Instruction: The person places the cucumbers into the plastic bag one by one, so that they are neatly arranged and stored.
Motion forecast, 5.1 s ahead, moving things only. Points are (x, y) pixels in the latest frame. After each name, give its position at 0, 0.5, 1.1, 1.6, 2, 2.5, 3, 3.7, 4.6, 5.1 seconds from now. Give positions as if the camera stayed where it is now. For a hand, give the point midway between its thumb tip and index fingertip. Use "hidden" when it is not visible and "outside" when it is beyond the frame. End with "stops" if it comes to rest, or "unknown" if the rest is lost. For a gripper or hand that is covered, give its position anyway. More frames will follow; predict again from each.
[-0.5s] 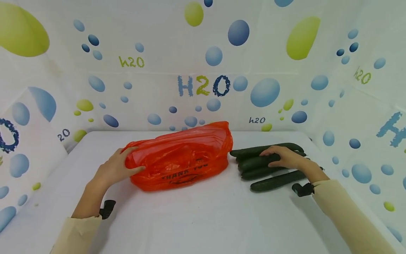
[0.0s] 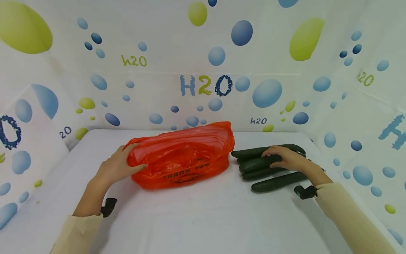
dark green cucumber: (272, 160) (271, 159) (270, 156) (268, 155) (261, 157) (250, 157) (239, 155) (221, 150) (216, 129) (212, 131)
right hand: (261, 162) (261, 161) (260, 158) (257, 157) (250, 158) (240, 158) (230, 157) (215, 150) (214, 129) (211, 128)

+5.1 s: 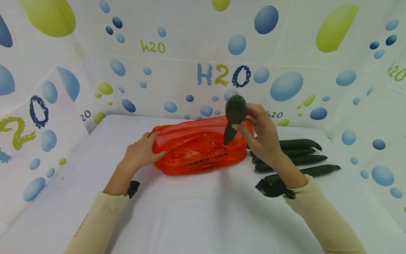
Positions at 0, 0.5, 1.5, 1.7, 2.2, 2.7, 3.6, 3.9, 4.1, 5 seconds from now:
dark green cucumber: (233, 121) (222, 131) (201, 138) (199, 138) (197, 141) (198, 146) (201, 153) stops
right hand: (232, 118) (215, 130) (194, 139) (192, 138) (188, 142) (185, 148) (188, 154) (190, 151) (190, 151) (197, 150)

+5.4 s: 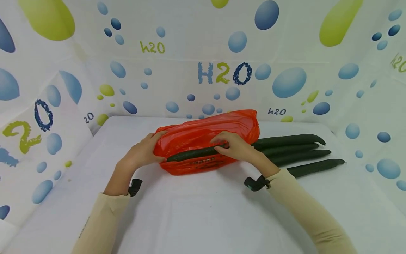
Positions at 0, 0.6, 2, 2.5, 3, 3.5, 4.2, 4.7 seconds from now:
right hand: (209, 146) (222, 144) (269, 139) (269, 137) (267, 142) (268, 143) (270, 147) (267, 150)

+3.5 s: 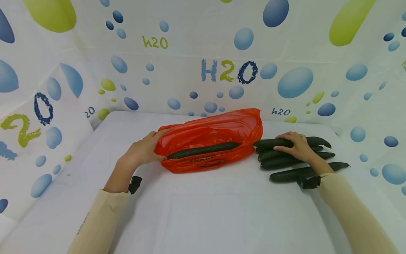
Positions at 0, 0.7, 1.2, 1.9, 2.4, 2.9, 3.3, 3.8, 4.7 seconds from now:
dark green cucumber: (292, 142) (292, 144) (288, 147) (283, 151) (273, 155) (260, 156) (246, 152) (241, 146) (231, 114)
right hand: (270, 143) (273, 148) (270, 151) (262, 156) (255, 159) (244, 159) (235, 154) (230, 145) (227, 114)

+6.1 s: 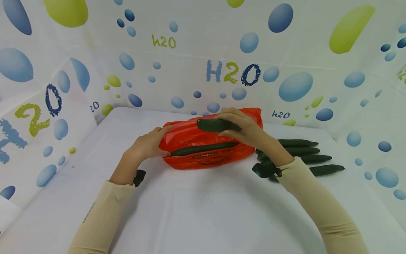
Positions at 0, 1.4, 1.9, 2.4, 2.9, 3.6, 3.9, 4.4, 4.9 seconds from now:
dark green cucumber: (230, 127) (206, 139) stops
right hand: (214, 128) (190, 142) (185, 145) (188, 141) (190, 142) (195, 144) (196, 141) (198, 142) (217, 164)

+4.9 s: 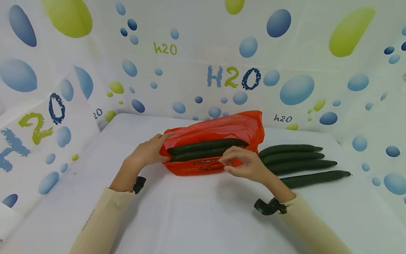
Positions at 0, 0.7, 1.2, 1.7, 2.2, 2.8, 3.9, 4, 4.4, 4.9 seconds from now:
dark green cucumber: (311, 179) (311, 179) (311, 179) (311, 179) (312, 179) (313, 178) (308, 173) (307, 172) (302, 166) (301, 161)
right hand: (218, 166) (272, 174) (287, 172) (294, 177) (293, 182) (296, 182) (293, 174) (293, 173) (294, 169) (291, 163)

